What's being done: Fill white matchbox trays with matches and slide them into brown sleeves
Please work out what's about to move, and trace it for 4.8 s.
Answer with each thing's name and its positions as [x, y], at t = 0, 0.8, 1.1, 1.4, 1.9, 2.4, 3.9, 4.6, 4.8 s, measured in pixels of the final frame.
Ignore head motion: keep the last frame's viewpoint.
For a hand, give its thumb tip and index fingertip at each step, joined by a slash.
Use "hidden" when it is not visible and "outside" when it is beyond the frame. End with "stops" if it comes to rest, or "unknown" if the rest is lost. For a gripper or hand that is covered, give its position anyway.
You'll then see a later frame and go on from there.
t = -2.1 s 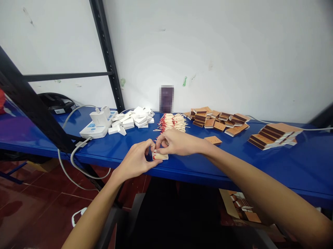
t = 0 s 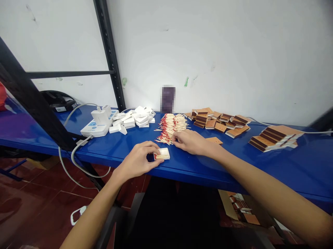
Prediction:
left hand: [164, 159]/[162, 156] [164, 158]/[162, 154] [163, 159]/[163, 155] [163, 159]/[162, 156] [162, 158]/[162, 146] [163, 158]/[163, 155] [164, 159]/[162, 153] [159, 153]/[162, 156] [161, 151]/[161, 155]
right hand: [175, 142]/[176, 143] [171, 142]/[173, 144] [170, 142]/[172, 145] [174, 142]/[176, 147] [173, 153]/[174, 155] [169, 155]/[172, 156] [168, 156]/[170, 157] [178, 142]/[174, 142] [174, 140]/[173, 142]

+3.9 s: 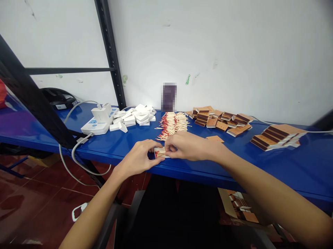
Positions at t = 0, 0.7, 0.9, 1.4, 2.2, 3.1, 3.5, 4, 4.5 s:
left hand: [164, 157]/[163, 151] [160, 151]/[163, 154] [162, 149]/[162, 153] [164, 159]/[163, 152] [165, 160]/[163, 152] stops
right hand: [169, 154]/[170, 155] [178, 140]/[175, 140] [175, 138]/[174, 140] [172, 137]/[171, 138] [183, 131]/[185, 135] [183, 135]/[179, 135] [179, 134]/[175, 131] [179, 133]/[179, 134] [187, 142]/[187, 143]

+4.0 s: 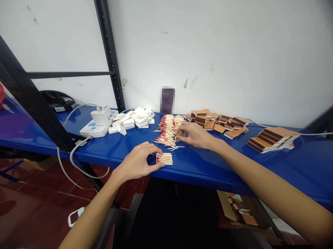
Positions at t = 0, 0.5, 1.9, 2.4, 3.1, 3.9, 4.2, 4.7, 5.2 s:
left hand: [164, 164]/[163, 157] [164, 164]/[163, 157] [164, 164]/[162, 157] [164, 164]/[162, 158] [164, 164]/[163, 158] [164, 164]/[162, 158] [164, 164]/[162, 157] [164, 164]/[162, 156] [162, 162]/[170, 153]
right hand: [177, 136]/[177, 136] [185, 145]/[186, 145] [166, 145]/[167, 143] [172, 136]/[168, 136] [167, 134]/[163, 135] [183, 135]/[181, 137] [184, 148]/[186, 148] [188, 147]/[189, 149] [192, 147]/[193, 149]

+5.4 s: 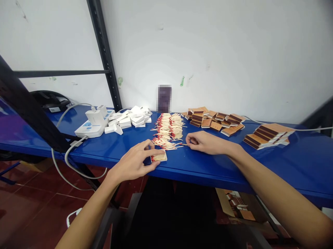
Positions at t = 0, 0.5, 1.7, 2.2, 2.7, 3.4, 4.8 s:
left hand: [159, 162]/[165, 154] [160, 161]/[164, 149] [161, 164]/[160, 158] [161, 164]/[160, 157] [160, 163]/[160, 147] [160, 163]/[161, 155] [161, 163]/[159, 158]
right hand: [189, 146]/[191, 147] [186, 144]/[189, 145] [173, 148]/[177, 151] [174, 150]/[176, 153] [164, 155]/[167, 156] [168, 155]/[171, 156] [176, 142]/[175, 143]

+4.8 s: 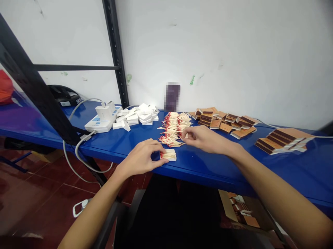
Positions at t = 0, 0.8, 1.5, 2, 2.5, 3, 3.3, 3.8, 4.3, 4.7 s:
red-tipped match: hidden hidden hidden [176, 150] [175, 149] [175, 149] [175, 149] [167, 152] hidden hidden
left hand: [168, 161]/[166, 156] [168, 164]/[167, 158] [167, 161]/[167, 148] [168, 165]/[167, 158] [168, 166]/[166, 159] [168, 167]/[167, 159] [168, 166]/[166, 159] [168, 162]/[166, 148] [168, 162]/[167, 153] [168, 162]/[169, 156]
right hand: [183, 141]/[182, 142] [181, 144]/[183, 148] [174, 153]/[178, 154] [180, 151]/[182, 153] [177, 149]/[171, 148] [176, 149]/[172, 150] [176, 149]/[180, 152] [172, 154]/[174, 157] [183, 142]/[180, 142] [180, 144]/[180, 146]

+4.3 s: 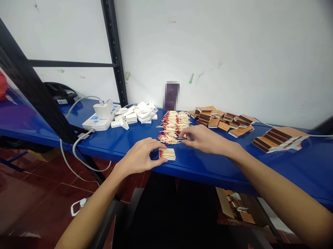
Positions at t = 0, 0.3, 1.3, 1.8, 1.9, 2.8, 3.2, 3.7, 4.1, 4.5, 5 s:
brown matchbox sleeve: [219, 140] [219, 140] [219, 140] [219, 140] [219, 140] [219, 140] [219, 140] [219, 140] [219, 140] [214, 143] [210, 146]
left hand: [168, 160]/[167, 152] [168, 161]/[169, 155] [168, 161]/[166, 152] [168, 161]/[165, 154] [168, 161]/[165, 154] [169, 162]/[166, 155] [168, 161]/[167, 150] [168, 162]/[164, 152] [168, 161]/[161, 157] [168, 161]/[165, 151] [168, 163]/[168, 153]
right hand: [182, 141]/[180, 141] [179, 143]/[180, 145] [173, 156]/[174, 159] [180, 145]/[183, 149] [180, 146]/[184, 149] [170, 155]/[173, 157] [167, 153]/[172, 154] [171, 156]/[170, 155] [168, 150]/[168, 153] [196, 139]/[190, 137] [214, 150]/[203, 140]

